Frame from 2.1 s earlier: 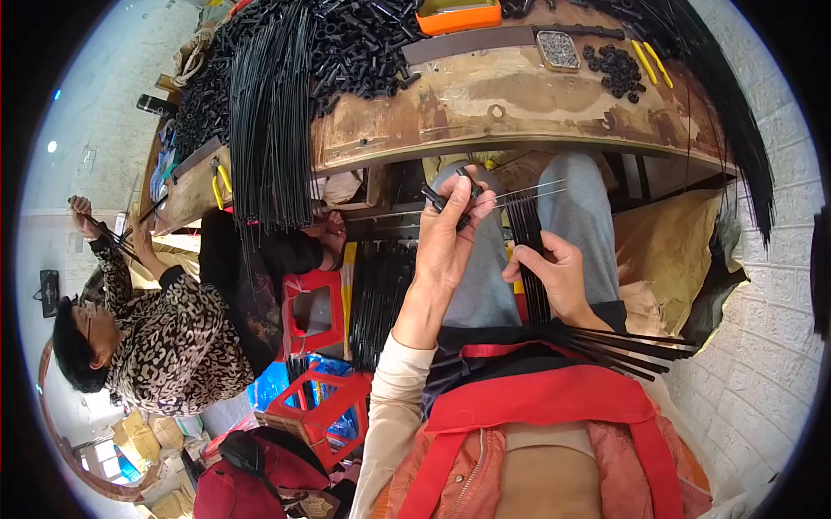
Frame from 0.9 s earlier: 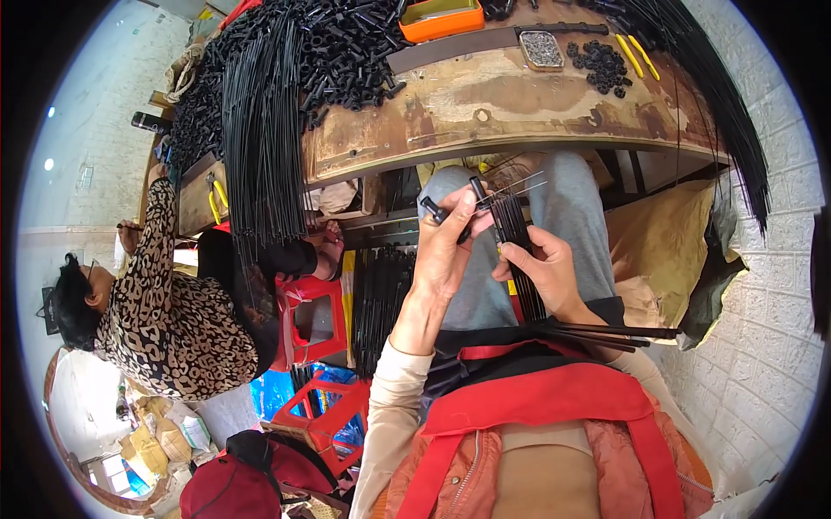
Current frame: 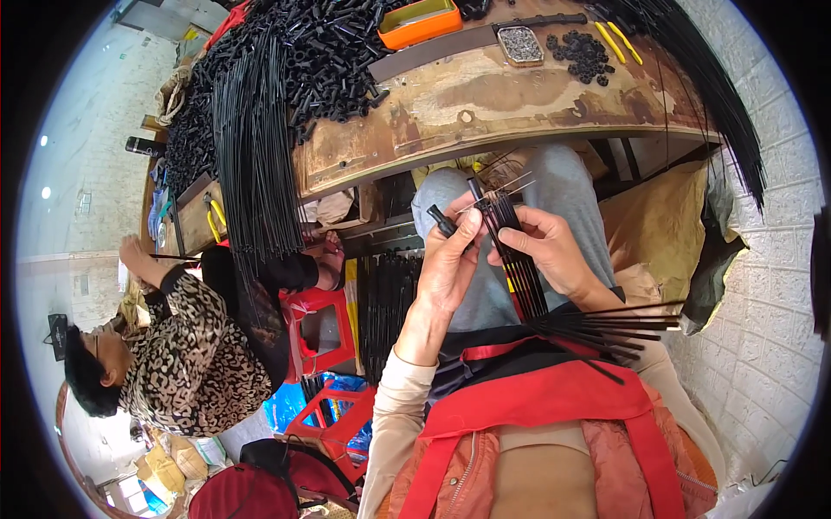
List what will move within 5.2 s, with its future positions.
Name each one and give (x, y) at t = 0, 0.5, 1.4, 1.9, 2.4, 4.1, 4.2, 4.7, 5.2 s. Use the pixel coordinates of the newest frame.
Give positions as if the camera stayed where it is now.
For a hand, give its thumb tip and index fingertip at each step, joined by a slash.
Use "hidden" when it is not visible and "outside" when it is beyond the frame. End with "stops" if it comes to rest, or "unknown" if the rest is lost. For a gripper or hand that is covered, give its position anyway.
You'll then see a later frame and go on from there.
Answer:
bundle of black umbrella ribs: (517, 259) (513, 260) (506, 253) (503, 257) (508, 253) (510, 256) (509, 257) (509, 256) (501, 253)
black plastic umbrella runner tube: (444, 223) (450, 230) (426, 183) (443, 175) (453, 168) stops
left hand: (472, 211)/(476, 191) (468, 214)/(492, 205) (415, 150)/(448, 142) (461, 154)/(481, 151) (459, 178)/(463, 167) (457, 199)/(450, 177) (463, 211)/(450, 199) (465, 211)/(437, 189) (470, 222)/(461, 200)
right hand: (503, 233)/(495, 230) (504, 233)/(491, 231) (498, 233)/(480, 221) (490, 237)/(474, 226) (498, 233)/(481, 217) (499, 228)/(479, 213) (498, 228)/(477, 212) (500, 228)/(480, 219) (494, 234)/(475, 219)

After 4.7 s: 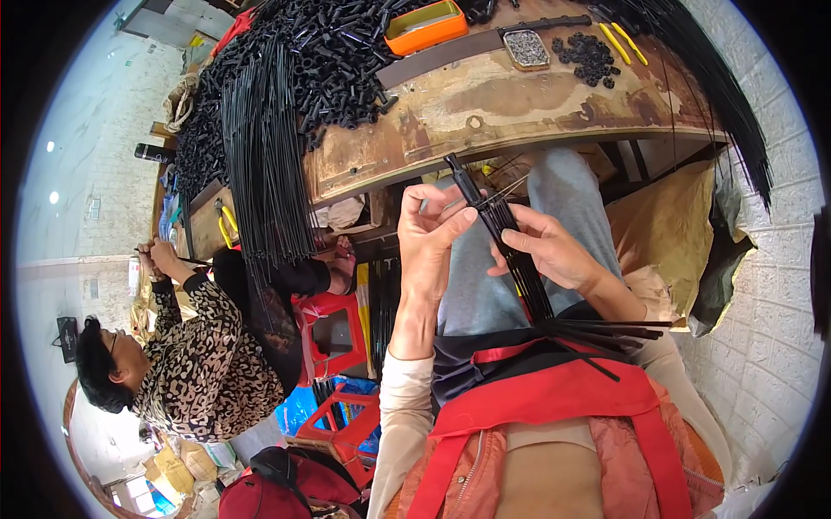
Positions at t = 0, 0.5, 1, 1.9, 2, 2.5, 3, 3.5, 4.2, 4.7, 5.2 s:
bundle of black umbrella ribs: (517, 259) (508, 256) (491, 253) (495, 258) (495, 260) (492, 252) (485, 262) (470, 254) (477, 244) (483, 246) (483, 252)
black plastic umbrella runner tube: (464, 180) (463, 177) (442, 187) (442, 189) (444, 193) (443, 187) (432, 192) (433, 171) (438, 160) (438, 162) (433, 176)
left hand: (473, 215)/(445, 194) (478, 226)/(468, 204) (465, 239)/(451, 202) (464, 230)/(464, 200) (465, 229)/(466, 200) (460, 224)/(465, 196) (465, 219)/(462, 183) (465, 220)/(454, 209) (470, 207)/(466, 189) (473, 206)/(471, 192) (490, 213)/(473, 199)
right hand: (507, 232)/(488, 223) (501, 237)/(483, 223) (495, 246)/(487, 231) (491, 236)/(478, 235) (491, 236)/(479, 236) (491, 236)/(481, 235) (493, 249)/(484, 242) (476, 236)/(472, 229) (480, 217)/(479, 214) (481, 214)/(481, 210) (485, 231)/(496, 225)

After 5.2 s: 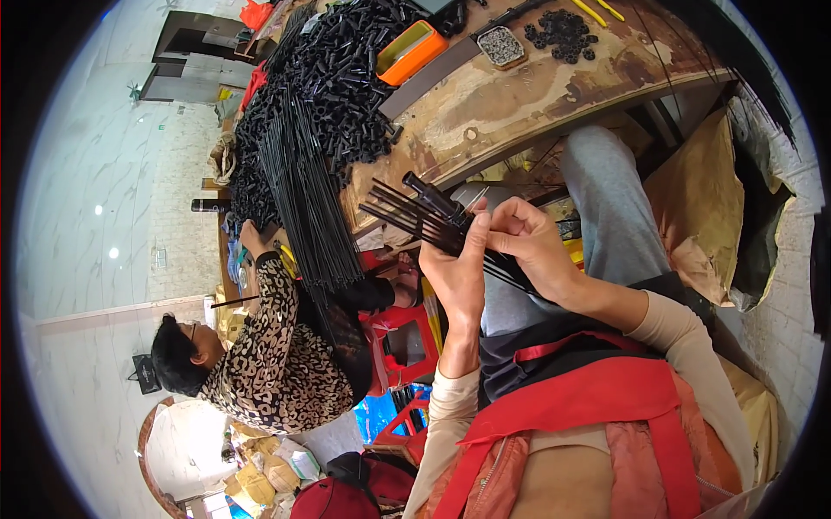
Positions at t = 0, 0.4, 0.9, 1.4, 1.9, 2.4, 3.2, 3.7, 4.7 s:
bundle of black umbrella ribs: (488, 254) (485, 254) (492, 252) (493, 252) (497, 255) (498, 255) (493, 262) (491, 259) (516, 257)
black plastic umbrella runner tube: (430, 196) (430, 194) (433, 193) (439, 194) (444, 197) (446, 198) (445, 210) (443, 209) (499, 221)
left hand: (486, 219)/(471, 208) (481, 224)/(469, 208) (483, 219)/(475, 209) (490, 218)/(481, 208) (492, 222)/(489, 214) (495, 220)/(493, 215) (492, 231)/(501, 219) (494, 231)/(498, 222) (532, 239)/(530, 216)
right hand: (488, 235)/(498, 227) (488, 237)/(490, 222) (492, 233)/(491, 228) (494, 225)/(493, 220) (502, 227)/(498, 221) (504, 232)/(497, 225) (499, 235)/(477, 234) (502, 241)/(496, 241) (643, 28)/(640, 12)

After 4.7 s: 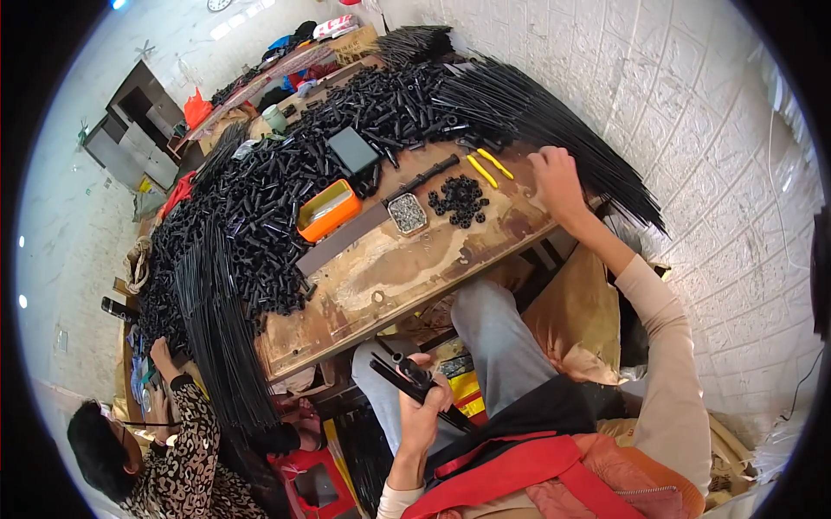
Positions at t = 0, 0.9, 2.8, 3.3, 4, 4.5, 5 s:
bundle of black umbrella ribs: (428, 398) (414, 395) (418, 403) (413, 400) stops
black plastic umbrella runner tube: (410, 371) (390, 370) (409, 377) (406, 371) (401, 365) stops
yellow-handled end-cutting pliers: (484, 162) (497, 216) (493, 394) (484, 391) (469, 368) (473, 385) (469, 383)
left hand: (440, 383)/(435, 364) (424, 372)/(424, 367) (441, 404)/(448, 366) (436, 398)/(445, 364) (440, 391)/(440, 364) (434, 395)/(432, 380) (439, 400)/(437, 387)
right hand: (530, 179)/(529, 165) (490, 211)/(481, 230) (520, 420)/(505, 398) (511, 416)/(501, 391) (492, 373)/(486, 348) (483, 391)/(491, 391) (487, 388)/(502, 382)

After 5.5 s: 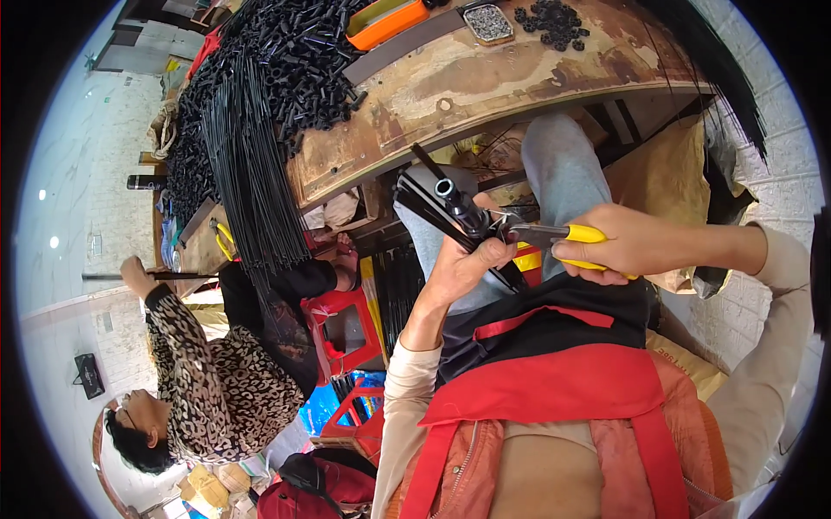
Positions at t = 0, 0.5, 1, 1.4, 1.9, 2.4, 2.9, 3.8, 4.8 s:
bundle of black umbrella ribs: (470, 236) (481, 228) (477, 230) (475, 228) (476, 232) (473, 220) (469, 216) (474, 222) (478, 219)
black plastic umbrella runner tube: (458, 204) (465, 186) (462, 189) (461, 188) (463, 188) (457, 173) (456, 169) (467, 180) (476, 180)
yellow-handled end-cutting pliers: (561, 236) (557, 207) (553, 191) (556, 194) (557, 204) (557, 190) (553, 191) (564, 209) (560, 223)
left hand: (500, 251)/(502, 237) (514, 218)/(507, 215) (506, 222)/(500, 226) (510, 223)/(503, 231) (508, 229)/(502, 228) (502, 208)/(492, 213) (501, 202)/(496, 187) (510, 216)/(514, 184) (521, 209)/(517, 197)
right hand: (558, 258)/(586, 276) (573, 242)/(591, 233) (585, 197)/(539, 164) (582, 195)/(541, 159) (593, 216)/(548, 173) (584, 199)/(573, 155) (579, 201)/(570, 158) (589, 231)/(584, 198) (558, 238)/(563, 241)

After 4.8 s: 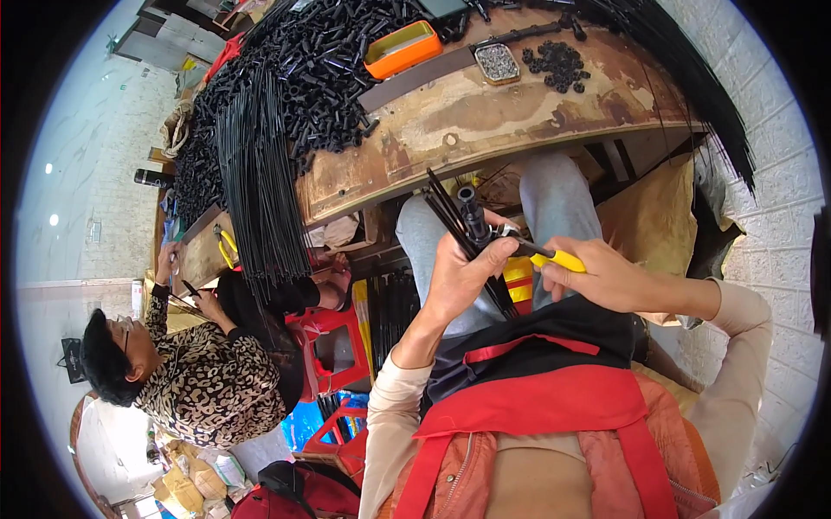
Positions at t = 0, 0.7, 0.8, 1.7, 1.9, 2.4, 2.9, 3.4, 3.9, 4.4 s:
bundle of black umbrella ribs: (473, 249) (461, 225) (451, 215) (458, 254) (452, 264) (466, 273) (469, 262) (467, 264) stops
black plastic umbrella runner tube: (473, 213) (454, 195) (441, 187) (449, 214) (443, 222) (465, 229) (472, 221) (469, 225) (463, 224) (461, 222)
yellow-handled end-cutting pliers: (548, 256) (530, 205) (523, 182) (515, 43) (525, 108) (541, 185) (542, 210) (543, 218) (536, 216) (534, 212)
left hand: (513, 242)/(510, 231) (489, 221)/(500, 194) (479, 207)/(482, 180) (485, 230)/(487, 206) (461, 250)/(482, 211) (459, 257)/(491, 209) (466, 249)/(501, 208) (467, 255)/(493, 208) stops
right hand: (545, 269)/(550, 273) (533, 213)/(532, 198) (537, 178)/(530, 164) (497, 59)/(497, 67) (508, 128)/(500, 136) (517, 216)/(503, 211) (509, 238)/(499, 236) (506, 247)/(503, 247) (501, 241)/(497, 239) (498, 239)/(494, 237)

